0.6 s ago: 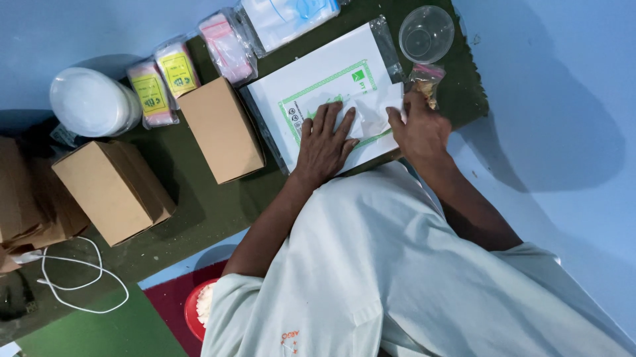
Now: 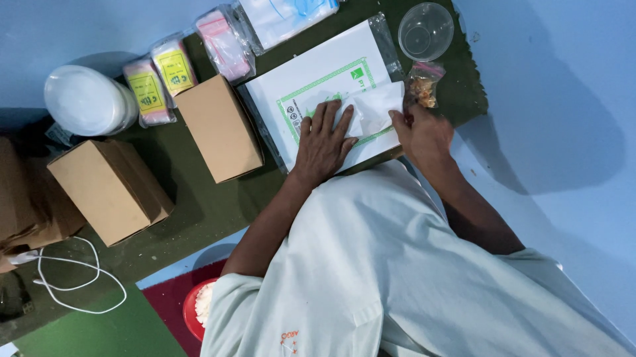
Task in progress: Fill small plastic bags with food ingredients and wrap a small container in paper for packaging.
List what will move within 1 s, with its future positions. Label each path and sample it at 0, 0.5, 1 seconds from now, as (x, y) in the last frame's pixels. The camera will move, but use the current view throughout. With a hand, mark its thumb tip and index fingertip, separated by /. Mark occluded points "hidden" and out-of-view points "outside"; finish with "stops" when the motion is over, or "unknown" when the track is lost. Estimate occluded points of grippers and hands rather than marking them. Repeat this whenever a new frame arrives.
right hand: (392, 113)/(409, 120) (396, 112)/(398, 118) (375, 103)/(395, 84)

